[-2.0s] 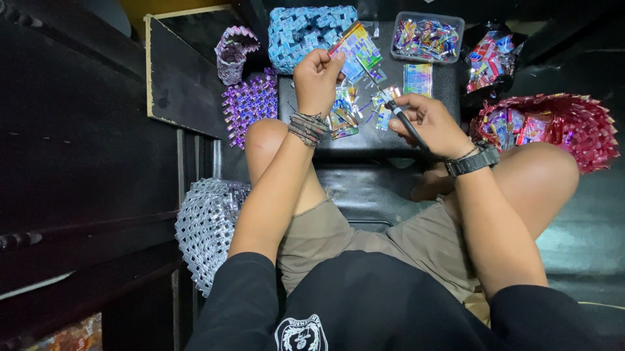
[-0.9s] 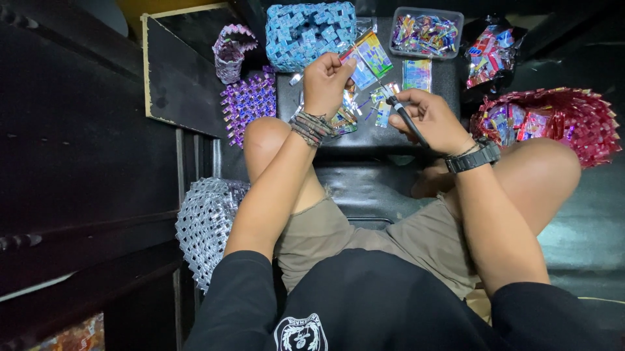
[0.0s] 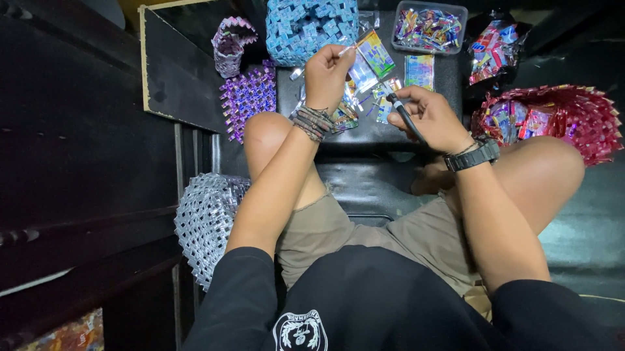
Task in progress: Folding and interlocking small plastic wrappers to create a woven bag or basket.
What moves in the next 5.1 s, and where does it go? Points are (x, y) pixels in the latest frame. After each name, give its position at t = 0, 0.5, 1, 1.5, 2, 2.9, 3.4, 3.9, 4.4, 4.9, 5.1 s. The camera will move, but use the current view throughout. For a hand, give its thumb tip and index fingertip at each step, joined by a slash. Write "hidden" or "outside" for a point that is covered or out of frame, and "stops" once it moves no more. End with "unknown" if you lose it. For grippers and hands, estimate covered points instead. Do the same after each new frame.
black-handled scissors: (392, 97) (384, 99) (378, 100) (382, 106) (422, 100) (401, 101) stops
blue and pink wrapper piece: (360, 72) (365, 74) (369, 76) (374, 72) (354, 50) (366, 50) (365, 61) (376, 56) (383, 65) (364, 60) (371, 67)
yellow-green wrapper piece: (377, 55) (380, 56) (385, 60) (393, 73) (425, 58) stops
left hand: (351, 54)/(353, 55) (356, 57)/(357, 59) (360, 61)/(363, 63) (366, 59)/(370, 59) (344, 53)/(342, 39) (359, 47)/(355, 60) (359, 57)/(357, 64) (370, 61)/(367, 69) (376, 65)/(379, 52) (360, 54)/(363, 57) (363, 55)/(365, 62)
right hand: (391, 119)/(394, 101) (392, 119)/(394, 101) (392, 118)/(394, 98) (392, 111)/(398, 94) (412, 117)/(434, 96) (393, 92)/(407, 88) (372, 65)/(376, 63) (370, 68)/(380, 62) (392, 45)/(392, 85) (371, 64)/(375, 55) (373, 74)/(373, 71)

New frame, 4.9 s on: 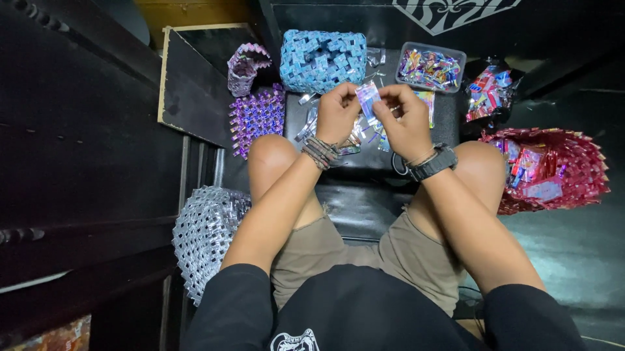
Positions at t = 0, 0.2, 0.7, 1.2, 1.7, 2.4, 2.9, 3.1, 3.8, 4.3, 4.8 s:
black-handled scissors: (398, 161) (398, 161) (398, 161) (398, 161) (398, 161) (398, 161) (406, 138) (402, 138) (389, 141) (421, 119) (441, 109)
blue and pink wrapper piece: (368, 98) (374, 107) (391, 88) (366, 96) (358, 85) (377, 105) (366, 92) (366, 97) (360, 90) (364, 93) (370, 101)
left hand: (364, 93)/(367, 95) (367, 94)/(368, 101) (376, 101)/(372, 99) (364, 88)/(375, 84) (360, 87)/(369, 90) (376, 110)/(383, 111) (364, 101)/(372, 93) (364, 104)/(373, 99) (361, 98)/(372, 89) (366, 99)/(377, 90) (371, 112)/(386, 96)
right hand: (374, 104)/(379, 96) (375, 113)/(376, 110) (391, 104)/(387, 110) (362, 134)/(358, 108) (394, 103)/(394, 80) (381, 132)/(380, 92) (407, 140)/(424, 126) (405, 145)/(419, 134) (398, 154)/(405, 133) (410, 139)/(419, 111) (440, 143)/(428, 106)

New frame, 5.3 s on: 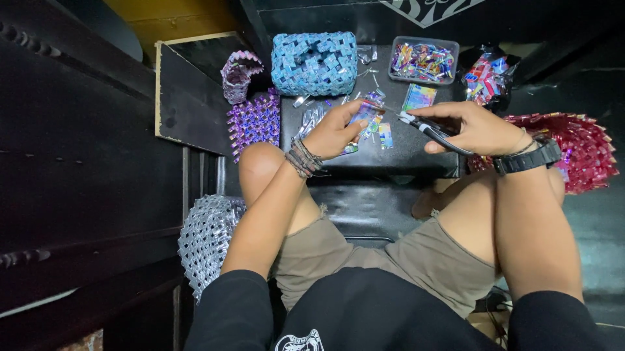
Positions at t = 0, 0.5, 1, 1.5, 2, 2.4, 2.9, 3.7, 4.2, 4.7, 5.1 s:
black-handled scissors: (412, 120) (409, 122) (408, 123) (407, 123) (406, 124) (406, 124) (415, 120) (387, 133) (380, 138) stops
blue and pink wrapper piece: (366, 115) (368, 121) (367, 121) (366, 120) (365, 120) (365, 121) (364, 112) (337, 81) (353, 82) (363, 87) (381, 81)
left hand: (363, 125)/(375, 109) (367, 128)/(376, 121) (366, 129)/(380, 120) (363, 130)/(380, 119) (365, 129)/(376, 121) (364, 130)/(379, 121) (363, 120)/(371, 104) (344, 94)/(340, 63) (350, 97)/(347, 66) (368, 109)/(364, 74) (357, 102)/(367, 84)
right hand: (430, 152)/(412, 116) (426, 151)/(410, 118) (425, 147)/(410, 120) (424, 148)/(410, 121) (423, 148)/(412, 121) (424, 148)/(411, 121) (417, 138)/(421, 115) (397, 148)/(403, 125) (380, 98)/(377, 84) (370, 93)/(372, 80) (391, 91)/(391, 87)

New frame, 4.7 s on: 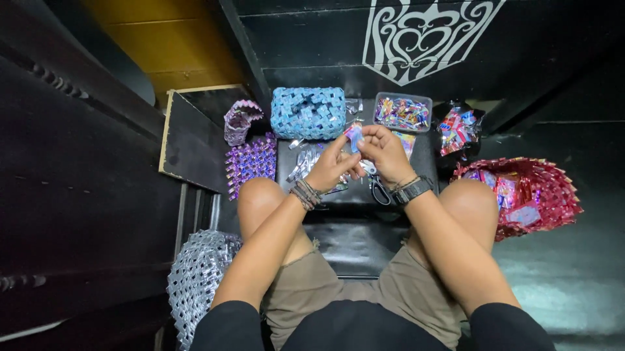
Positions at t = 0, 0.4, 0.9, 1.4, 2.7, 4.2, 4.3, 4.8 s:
blue and pink wrapper piece: (353, 137) (369, 132) (367, 165) (357, 136) (366, 149) (362, 156) (358, 150) (341, 142)
left hand: (359, 156)/(354, 126) (349, 150)/(357, 135) (367, 169)/(366, 167) (354, 147)/(356, 151) (359, 157)/(369, 153) (360, 165)/(366, 170) (356, 159)/(365, 160) (341, 151)/(354, 144)
right hand: (361, 142)/(362, 132) (379, 141)/(378, 138) (379, 162)/(376, 165) (363, 156)/(364, 144) (365, 165)/(364, 166) (373, 175)/(366, 149) (381, 161)/(377, 138) (380, 198)/(385, 176)

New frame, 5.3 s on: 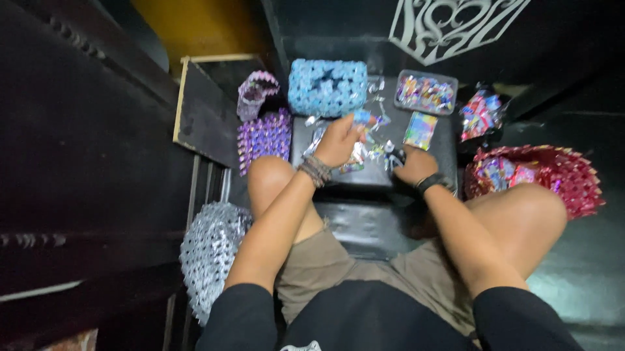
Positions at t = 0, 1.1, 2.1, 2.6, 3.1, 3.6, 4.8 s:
black-handled scissors: (393, 154) (415, 139) stops
blue and pink wrapper piece: (363, 118) (374, 133) stops
left hand: (358, 128)/(371, 123) (372, 144)/(381, 144) (374, 145)/(387, 142) (373, 145)/(374, 150) (373, 145)/(384, 143) stops
right hand: (396, 168)/(404, 149) (428, 169)/(412, 141) (422, 168)/(407, 141) stops

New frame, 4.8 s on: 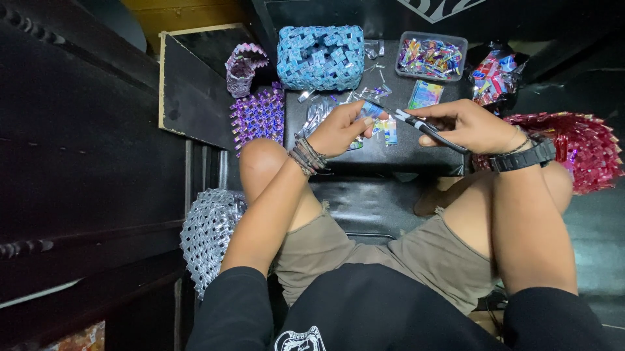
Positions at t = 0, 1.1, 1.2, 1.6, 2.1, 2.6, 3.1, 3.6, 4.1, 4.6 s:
black-handled scissors: (408, 118) (408, 119) (408, 119) (416, 109) (393, 130) (394, 133) (387, 137) stops
blue and pink wrapper piece: (372, 110) (375, 112) (375, 112) (372, 106) (357, 94) (338, 85) (350, 80) (367, 78) (366, 91) (361, 91)
left hand: (370, 122)/(384, 117) (370, 124)/(386, 120) (369, 125)/(385, 120) (368, 121)/(384, 114) (353, 105)/(369, 95) (353, 99)/(353, 92) (370, 100)/(365, 71) (377, 105)/(381, 70) (363, 84)/(363, 68) (352, 87)/(364, 69)
right hand: (423, 146)/(409, 118) (424, 148)/(411, 120) (424, 148)/(410, 120) (426, 135)/(417, 112) (403, 140)/(405, 123) (402, 145)/(407, 127) (376, 89)/(381, 74) (369, 92)/(370, 91) (363, 104)/(366, 106) (363, 101)/(367, 107)

